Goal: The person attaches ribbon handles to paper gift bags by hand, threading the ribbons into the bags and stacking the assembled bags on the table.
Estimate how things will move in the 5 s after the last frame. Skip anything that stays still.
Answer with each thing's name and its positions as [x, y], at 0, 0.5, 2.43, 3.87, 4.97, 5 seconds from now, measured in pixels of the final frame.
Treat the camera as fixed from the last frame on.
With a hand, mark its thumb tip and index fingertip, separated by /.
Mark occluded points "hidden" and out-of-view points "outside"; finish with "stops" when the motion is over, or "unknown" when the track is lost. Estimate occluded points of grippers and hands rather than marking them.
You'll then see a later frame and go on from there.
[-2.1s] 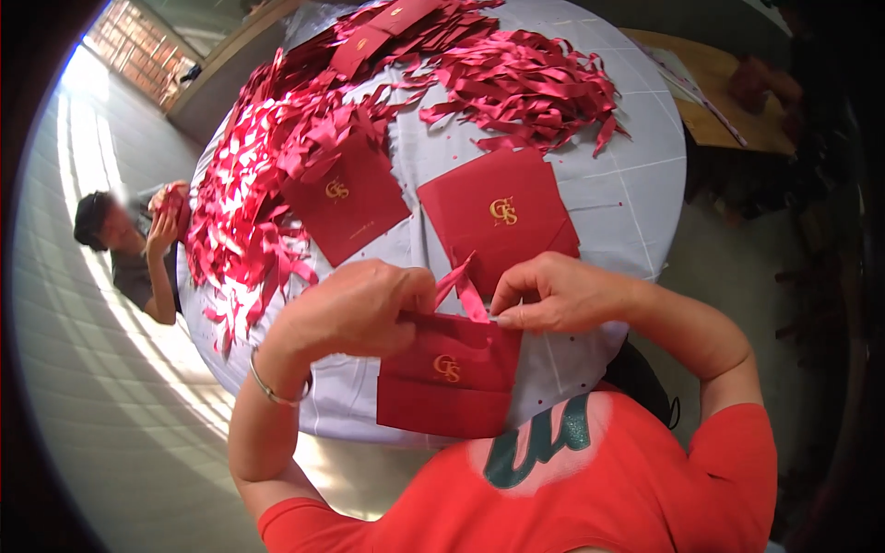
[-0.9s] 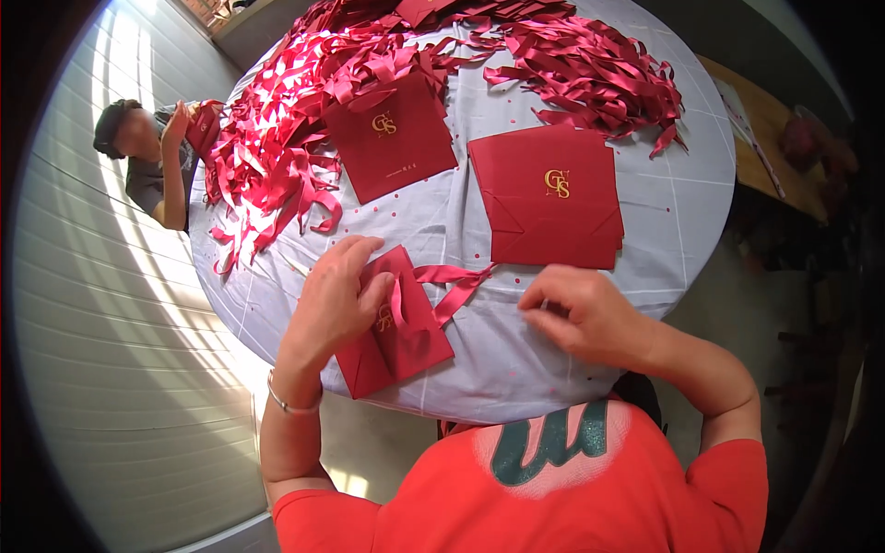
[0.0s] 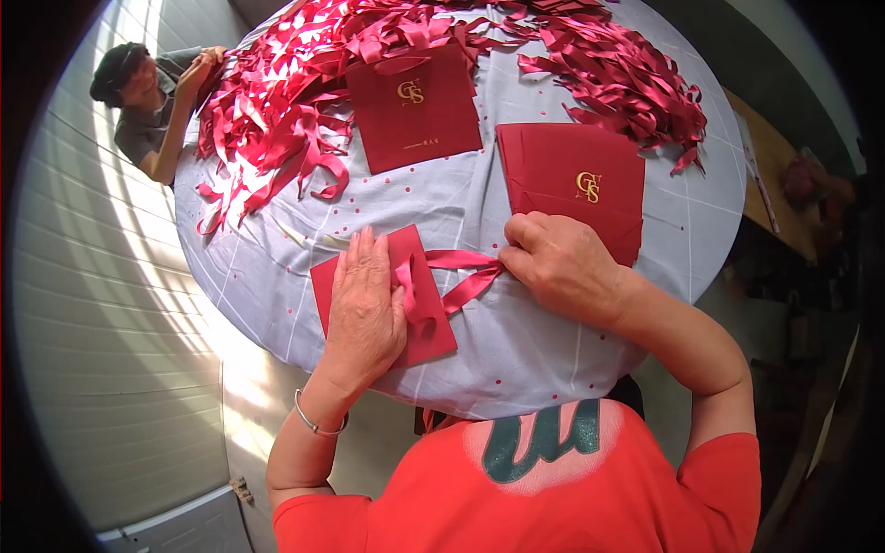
red paper gift bag: [401, 300] [391, 294] [383, 299] [507, 307] [502, 311] [501, 311]
pink satin ribbon: [456, 276] [452, 272] [444, 274] [479, 198] [486, 206] [486, 206]
pink satin ribbon: hidden hidden hidden [621, 110] [609, 119] [607, 137]
left hand: [395, 290]/[380, 237] [412, 269]/[369, 218] [424, 360]/[387, 253] [480, 273]/[474, 249] [497, 258]/[497, 254] [496, 258]/[497, 255]
right hand: [522, 268]/[525, 261] [512, 259]/[512, 245] [507, 277]/[512, 268] [624, 106]/[620, 98] [612, 128]/[604, 118] [605, 149]/[598, 137]

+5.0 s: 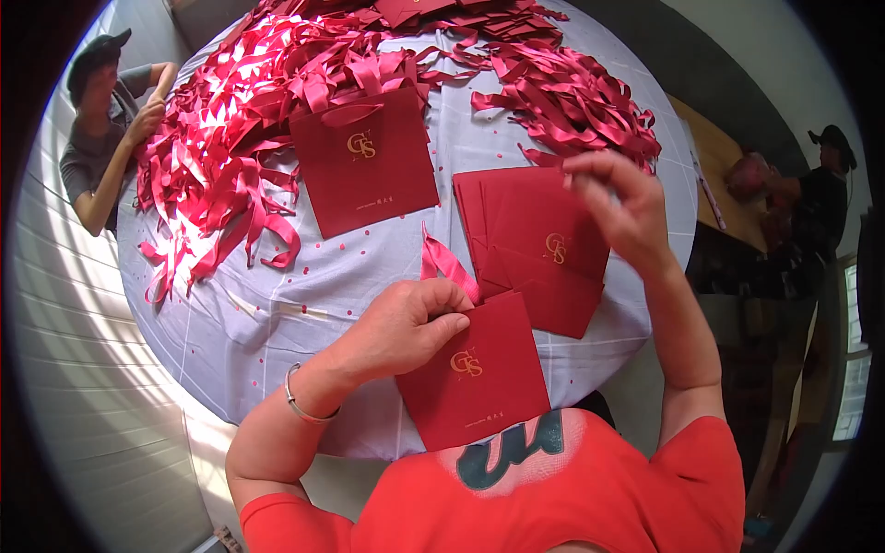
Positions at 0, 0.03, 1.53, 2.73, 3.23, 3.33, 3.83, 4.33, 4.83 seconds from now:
red paper gift bag: [473, 371] [473, 371] [469, 378] [477, 388] [475, 384] stops
pink satin ribbon: [448, 265] [448, 266] [444, 265] [435, 272] [429, 267] stops
pink satin ribbon: [574, 169] [573, 191] [579, 241] [521, 308] [521, 308] [521, 310] [515, 316] [513, 348] [514, 348]
left hand: [463, 320]/[462, 314] [463, 320]/[462, 315] [458, 320]/[466, 313] [487, 340]/[471, 335] [486, 331]/[467, 325] [484, 331]/[466, 325] [479, 324]/[462, 321] stops
right hand: [576, 179]/[568, 168] [571, 203]/[563, 191] [489, 326]/[506, 322] [457, 268]/[464, 271] [431, 203]/[429, 192] [451, 218]/[448, 205] [555, 313]/[552, 303] [540, 379]/[554, 372] [549, 382]/[556, 374]

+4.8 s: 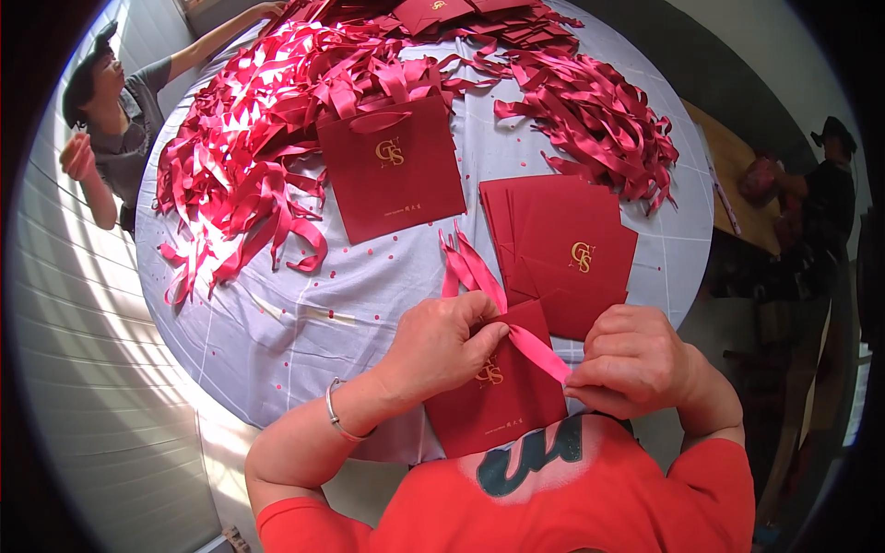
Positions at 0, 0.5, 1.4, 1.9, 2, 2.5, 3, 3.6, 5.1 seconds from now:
pink satin ribbon: [538, 353] [545, 329] [458, 276] [479, 232] [467, 237] [466, 310] [447, 291] [485, 290] [464, 337]
left hand: [499, 326]/[485, 322] [503, 328]/[505, 303] [491, 318]/[501, 325] [425, 343]/[420, 332] [423, 347]/[423, 332] [423, 344]/[426, 326] [430, 342]/[443, 330] [442, 337]/[451, 338] [445, 337]/[446, 339]
right hand: [573, 385]/[581, 378] [614, 334]/[605, 321] [468, 304]/[463, 284] [520, 169]/[490, 176] [530, 183]/[492, 191] [513, 320]/[511, 302] [469, 303]/[458, 293] [503, 272]/[476, 245] [474, 349]/[489, 346]

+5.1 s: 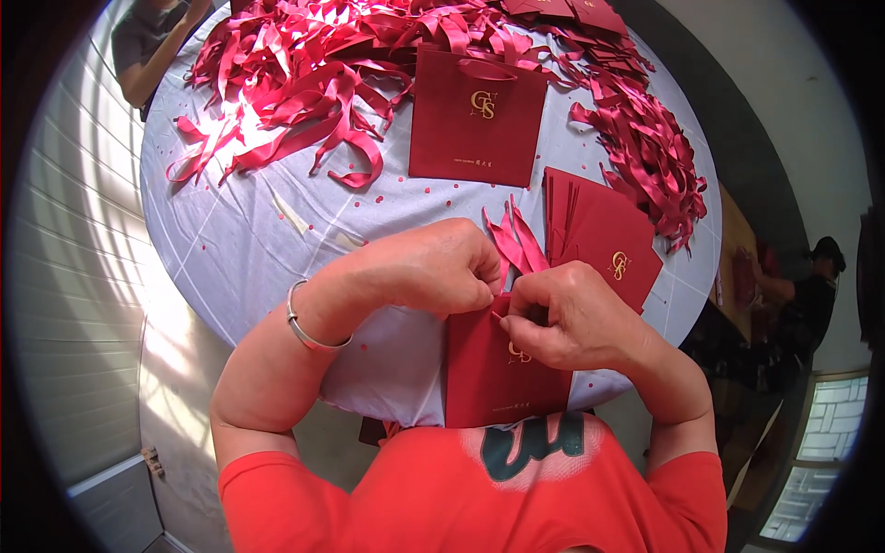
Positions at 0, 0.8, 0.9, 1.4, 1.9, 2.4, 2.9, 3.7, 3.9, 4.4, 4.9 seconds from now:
red paper gift bag: [506, 366] [518, 366] [520, 366] [549, 375] [546, 373] [539, 363] [521, 366] [525, 367] [525, 365] [528, 362] [531, 346]
pink satin ribbon: [502, 241] hidden hidden hidden hidden [509, 258] [495, 249] [503, 256] [503, 260] [507, 261] [503, 236]
pink satin ribbon: [503, 306] [560, 334] [570, 336] [599, 365] [579, 378] [564, 314] [543, 318] [553, 320] [552, 321] [554, 319] [554, 305]
left hand: [483, 300]/[480, 304] [487, 304]/[492, 293] [483, 310]/[504, 290] [499, 335]/[513, 332] [486, 337]/[499, 330] [479, 313]/[482, 295] [500, 289]/[455, 294] [494, 218]/[485, 209] [487, 204]/[473, 198] [481, 178]/[465, 185] [441, 137]/[461, 145]
right hand: [512, 320]/[525, 321] [530, 281]/[526, 283] [553, 280]/[536, 273] [513, 307]/[496, 298] [485, 319]/[473, 293] [551, 209]/[558, 197] [555, 297]/[557, 284] [545, 297]/[556, 296] [542, 303]/[554, 294] [542, 304]/[558, 286] [554, 307]/[559, 292]

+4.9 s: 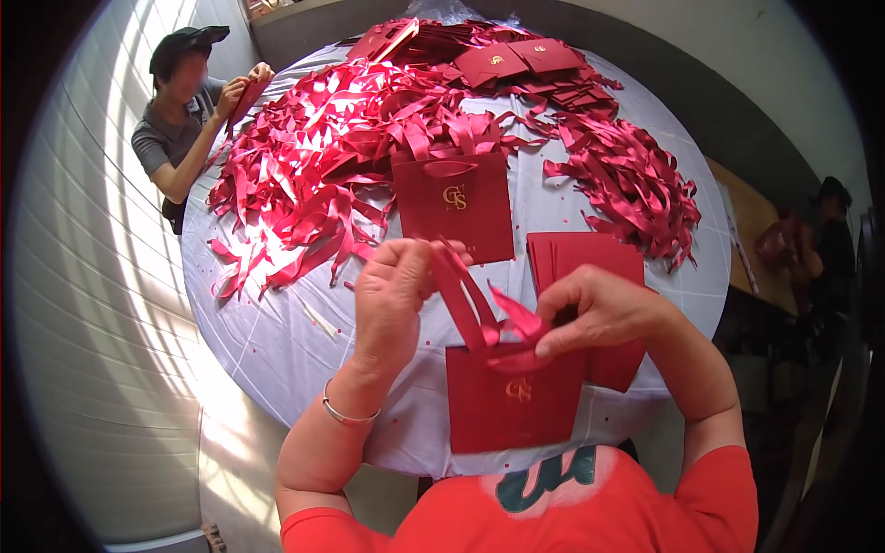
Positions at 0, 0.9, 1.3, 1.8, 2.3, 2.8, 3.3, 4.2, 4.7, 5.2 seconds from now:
red paper gift bag: [514, 395] [449, 227] [412, 219] stops
pink satin ribbon: [513, 361] [448, 183] [411, 179] stops
stack of red gift bags with handles: [454, 206] [448, 235] [414, 227] stops
red paper gift bag: [599, 325] [599, 325] [599, 325] [599, 325] [609, 335] [608, 320] [593, 306] [581, 368] [566, 401] [560, 410]
pink satin ribbon: hidden hidden hidden hidden hidden hidden hidden [625, 218] [618, 221] [661, 333]
left hand: [416, 242]/[436, 242] [417, 254]/[391, 205] [381, 243]/[347, 198] [446, 279]/[440, 229] [507, 347]/[527, 309] [542, 294]/[540, 263] [529, 280]/[532, 242] [564, 331]/[549, 326] [547, 343]/[543, 334] [543, 369]/[554, 332]
right hand: [540, 358]/[548, 344] [481, 249]/[491, 198] [438, 250]/[478, 206] [584, 289]/[587, 251] [572, 309]/[568, 279] [587, 273]/[589, 259] [593, 288]/[596, 265] [622, 226]/[628, 216] [634, 231]/[633, 214] [577, 353]/[592, 349]

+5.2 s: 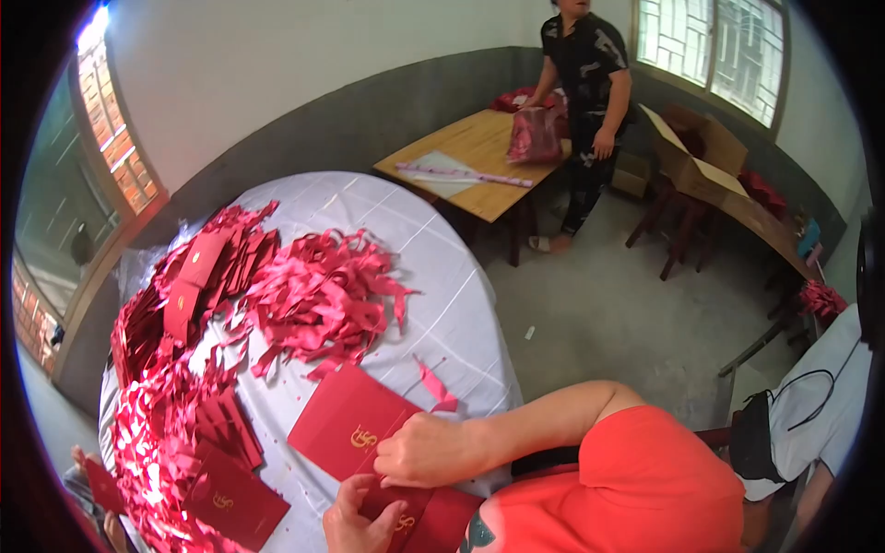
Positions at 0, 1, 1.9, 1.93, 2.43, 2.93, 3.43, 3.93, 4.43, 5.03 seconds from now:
red paper gift bag: [426, 523] [402, 502] [413, 531] [414, 531] [424, 525] [424, 526] [424, 528] [431, 530] [429, 533] [421, 534]
pink satin ribbon: [437, 390] [342, 451] [350, 451] [353, 449] [377, 434] [383, 435] [379, 440] [391, 502] [417, 506] [404, 492]
left hand: [396, 502]/[371, 476] [357, 483]/[365, 484] [354, 505]/[363, 500] [351, 506]/[361, 501] [380, 505]/[387, 498] [379, 506]/[384, 499] [378, 507]/[378, 494] [388, 513]/[374, 510] [395, 523]/[380, 527] [381, 512]/[369, 513]
right hand: [390, 482]/[398, 466] [341, 417]/[320, 429] [374, 470]/[358, 465] [374, 463]/[360, 456] [394, 489]/[376, 486] [395, 493]/[380, 496] [387, 501]/[381, 498] [360, 498]/[356, 490] [386, 512]/[379, 510] [335, 463]/[328, 453]

